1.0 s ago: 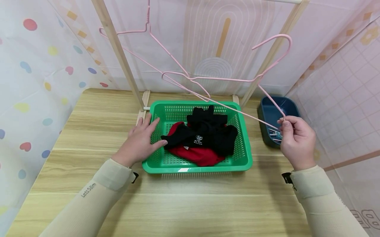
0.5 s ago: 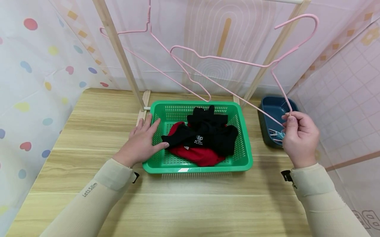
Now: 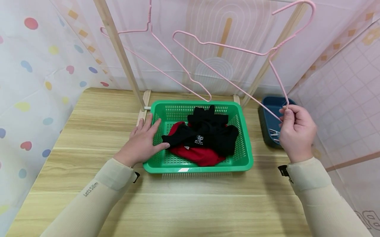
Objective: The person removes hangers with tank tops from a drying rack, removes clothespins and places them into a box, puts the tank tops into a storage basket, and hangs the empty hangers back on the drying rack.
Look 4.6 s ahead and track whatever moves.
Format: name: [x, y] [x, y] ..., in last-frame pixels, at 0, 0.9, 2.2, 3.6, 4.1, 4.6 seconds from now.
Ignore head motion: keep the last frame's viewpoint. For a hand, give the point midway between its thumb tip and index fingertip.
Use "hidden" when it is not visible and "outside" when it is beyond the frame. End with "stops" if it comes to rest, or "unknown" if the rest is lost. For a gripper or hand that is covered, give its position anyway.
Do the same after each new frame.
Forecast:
pink wire hanger: [252, 66] [222, 46] [189, 46] [175, 46] stops
right hand: [274, 108] [253, 88] [226, 80] [209, 80] [208, 83] [211, 93]

